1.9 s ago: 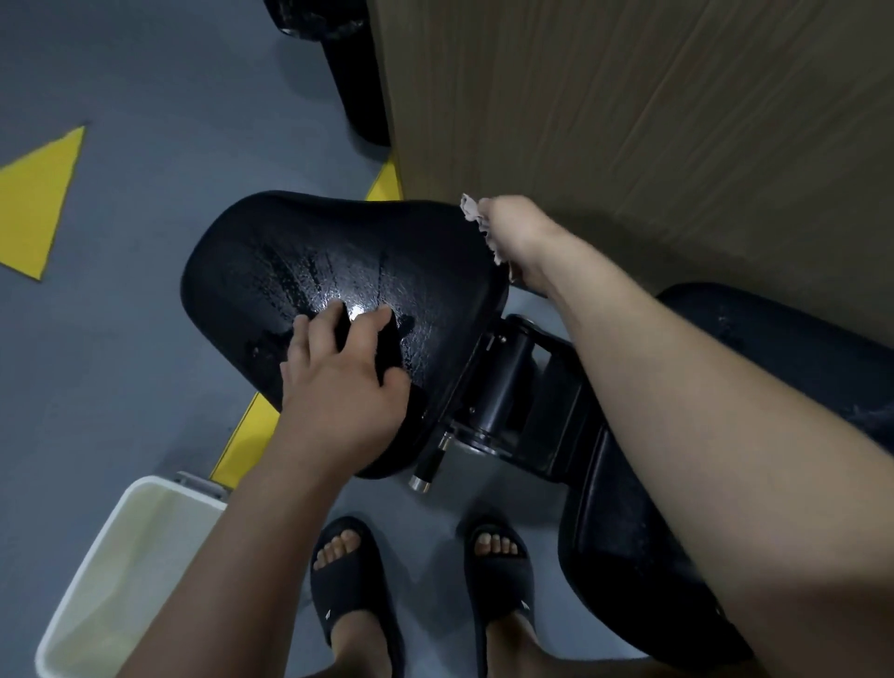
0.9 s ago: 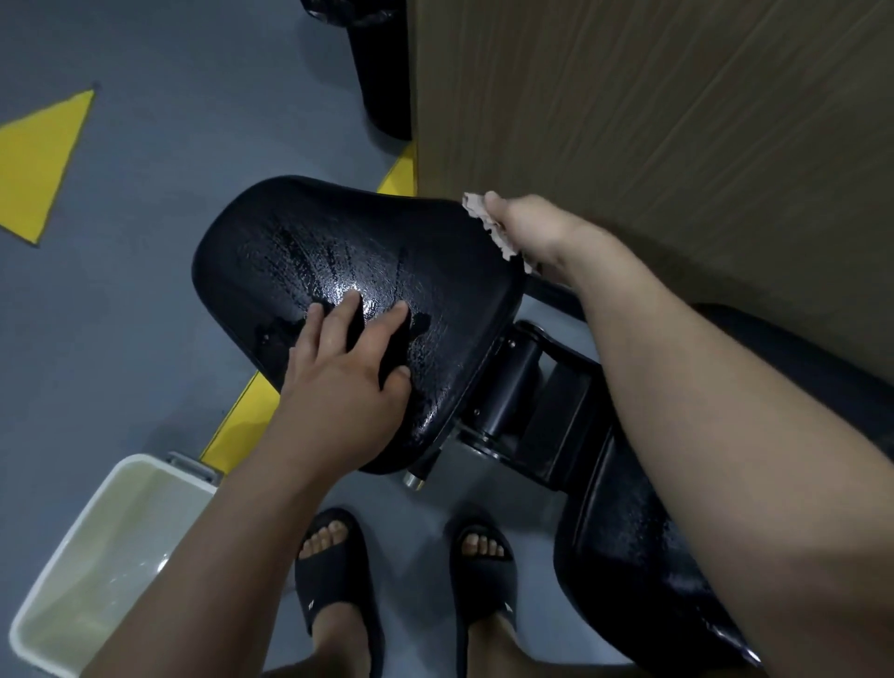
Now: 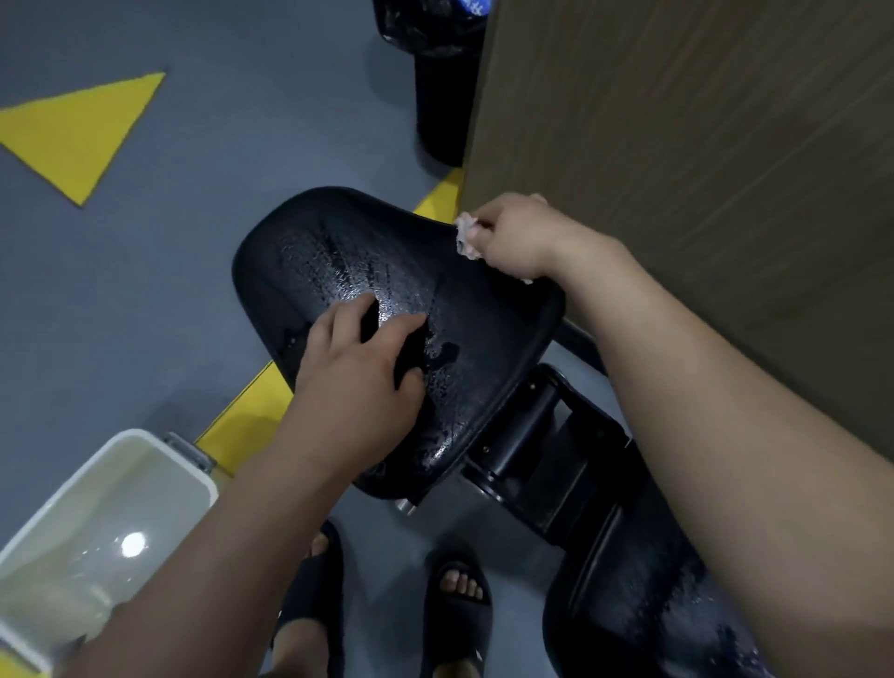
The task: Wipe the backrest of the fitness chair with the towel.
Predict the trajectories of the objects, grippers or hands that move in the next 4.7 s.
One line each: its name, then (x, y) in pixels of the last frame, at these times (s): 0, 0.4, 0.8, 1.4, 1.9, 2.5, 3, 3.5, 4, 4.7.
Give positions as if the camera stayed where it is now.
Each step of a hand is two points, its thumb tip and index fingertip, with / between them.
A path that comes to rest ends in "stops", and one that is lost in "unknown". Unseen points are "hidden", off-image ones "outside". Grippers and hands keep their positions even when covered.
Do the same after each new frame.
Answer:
small white towel: (467, 235) (414, 218) (422, 222) (306, 194) (394, 205) (295, 193) (406, 228) (336, 317) (227, 231) (310, 199)
left hand: (416, 363)/(419, 303) (415, 362)/(363, 280) (417, 364)/(372, 280) (416, 363)/(368, 276) (415, 358)/(367, 275) (411, 374)/(370, 282) (360, 376)/(348, 311) (292, 288)/(305, 295) (191, 247)/(183, 188) (311, 204)/(316, 201)
right hand: (472, 225)/(474, 247) (411, 215)/(415, 227) (418, 219)/(432, 236) (304, 196)/(316, 213) (393, 214)/(404, 231) (301, 190)/(317, 211) (408, 231)/(410, 228) (343, 273)/(348, 273) (446, 302)/(450, 266) (448, 301)/(455, 264)

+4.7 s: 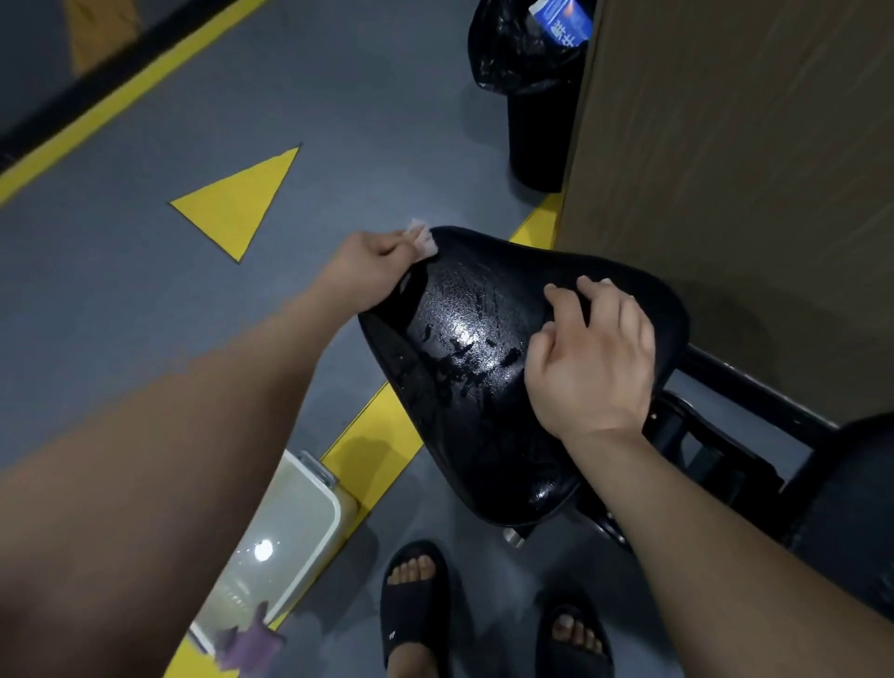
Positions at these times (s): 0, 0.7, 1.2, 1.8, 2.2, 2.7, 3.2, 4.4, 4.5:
small white towel: (422, 242) (407, 241) (423, 227) (377, 322) (377, 334) (417, 398) (466, 475) (442, 430) (466, 461)
left hand: (423, 246)/(427, 243) (425, 233)/(420, 252) (433, 225)/(439, 250) (384, 331)/(368, 307) (380, 337)/(356, 319) (418, 404)/(392, 370) (477, 496)/(434, 453) (482, 463)/(439, 414) (513, 496)/(471, 438)

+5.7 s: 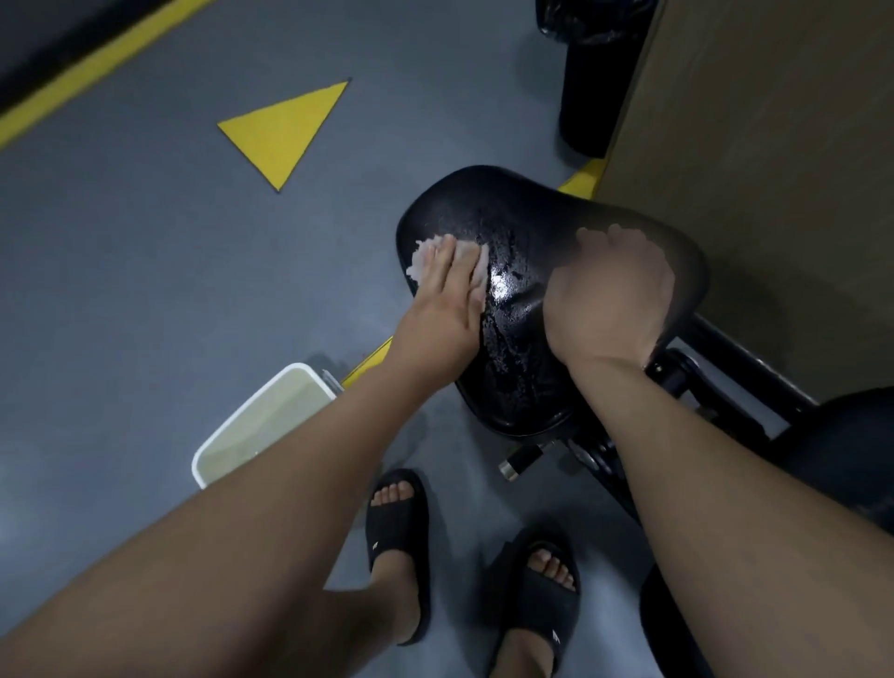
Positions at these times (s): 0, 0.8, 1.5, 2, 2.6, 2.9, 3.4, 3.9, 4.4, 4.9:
small white towel: (444, 260) (458, 203) (499, 251) (504, 266) (509, 315) (562, 234) (567, 262) (525, 356) (535, 310) (509, 348)
left hand: (475, 283)/(475, 237) (492, 234)/(495, 194) (510, 292)/(526, 252) (524, 312)/(533, 273) (532, 366)/(539, 321) (588, 271)/(599, 229) (592, 306)/(603, 259) (548, 399)/(557, 345) (562, 339)/(566, 290) (540, 380)/(539, 329)
right hand: (585, 266)/(595, 236) (583, 266)/(595, 235) (592, 269)/(598, 237) (589, 267)/(594, 239) (621, 323)/(669, 271) (615, 320)/(657, 270) (605, 324)/(648, 271) (692, 457)/(697, 433) (688, 486)/(700, 523) (682, 481)/(702, 522)

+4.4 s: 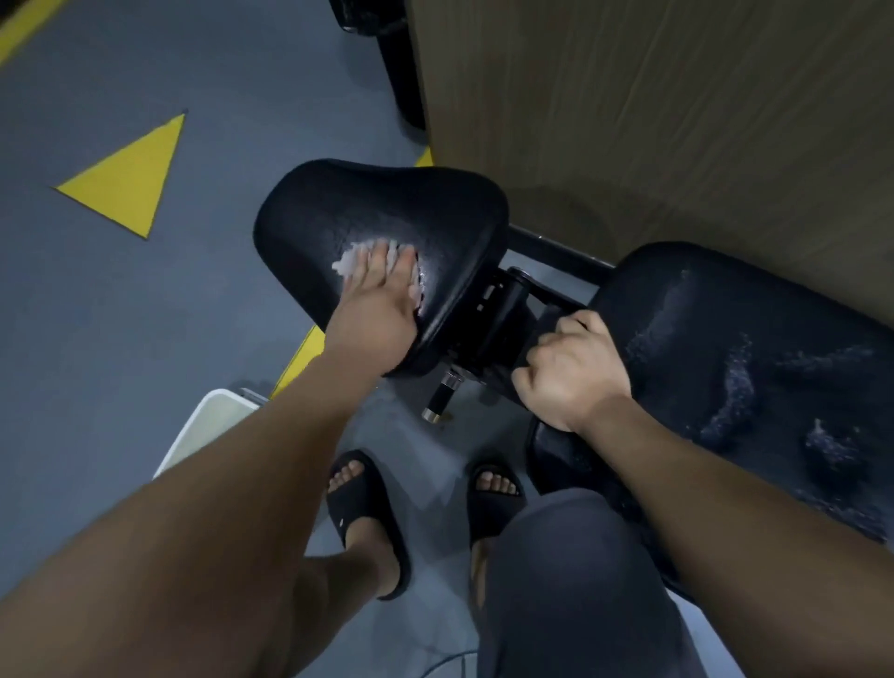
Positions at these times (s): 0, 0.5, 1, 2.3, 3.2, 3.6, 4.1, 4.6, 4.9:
small white towel: (377, 264) (364, 299) (358, 311) (425, 305) (347, 297) (316, 299) (368, 362) (515, 373) (626, 353)
left hand: (404, 281)/(399, 241) (394, 317)/(384, 278) (382, 324)/(363, 291) (425, 359)/(457, 310) (371, 308)/(348, 282) (319, 305)/(311, 299) (360, 355)/(386, 372) (517, 404)/(517, 371) (570, 375)/(560, 341)
right hand: (524, 359)/(549, 386) (521, 358)/(550, 386) (522, 354)/(551, 384) (522, 347)/(554, 383) (520, 349)/(553, 385) (522, 348)/(554, 386) (517, 350)/(552, 384) (556, 348)/(537, 344) (654, 366)/(668, 373)

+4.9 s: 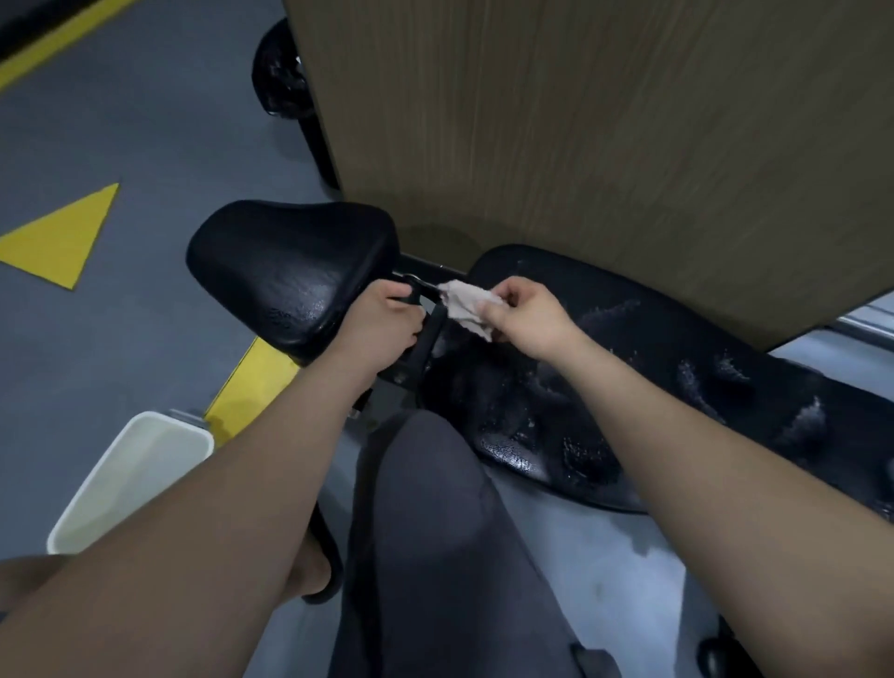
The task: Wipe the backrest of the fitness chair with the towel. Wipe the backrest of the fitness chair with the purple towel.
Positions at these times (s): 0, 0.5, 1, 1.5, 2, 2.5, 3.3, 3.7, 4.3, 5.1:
small white towel: (469, 306) hidden hidden hidden hidden (500, 330) stops
small purple towel: (154, 557) (154, 557) (154, 557) (157, 564) (51, 511) (90, 376) (334, 254) (335, 270) (313, 291) (326, 302)
left hand: (419, 308)/(413, 290) (172, 373)/(181, 364) outside (129, 576)/(124, 573) (3, 544)/(12, 528) (37, 409)/(45, 412) (257, 292)/(258, 281) (281, 335)/(270, 275) (282, 332)/(271, 270) (278, 332)/(266, 269)
right hand: (478, 303)/(488, 307) (377, 304)/(382, 296) (102, 538)/(100, 540) (139, 553)/(140, 549) (35, 517)/(46, 499) (87, 379)/(87, 371) (330, 251)/(318, 256) (334, 266)/(332, 272) (318, 288)/(305, 291) (330, 297)/(315, 299)

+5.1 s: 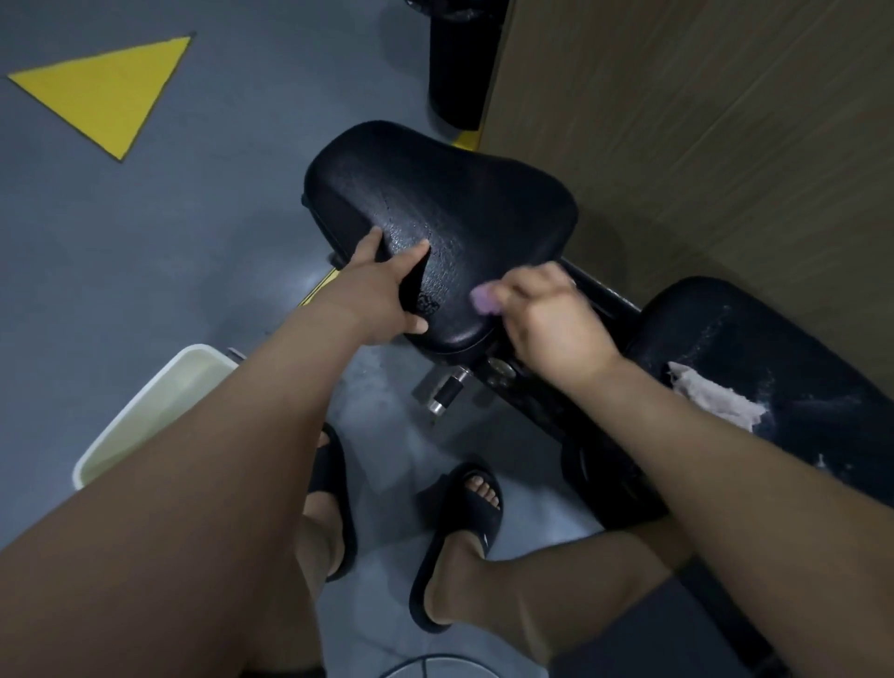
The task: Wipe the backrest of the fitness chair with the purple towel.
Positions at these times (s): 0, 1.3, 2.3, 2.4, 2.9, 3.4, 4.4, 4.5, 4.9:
small purple towel: (485, 298) (536, 161) (499, 154) (466, 147) (471, 146) (411, 123) (413, 126) (429, 137) (410, 144)
left hand: (422, 324)/(422, 234) (443, 293)/(437, 210) (431, 204)/(416, 189) (430, 205)/(415, 191) (425, 208)/(411, 190) stops
right hand: (510, 302)/(485, 297) (550, 162)/(538, 166) (516, 155)/(504, 170) (478, 149)/(474, 162) (479, 146)/(474, 158) (416, 122)/(406, 135) (432, 130)/(430, 137) (448, 145)/(437, 143) (415, 144)/(408, 153)

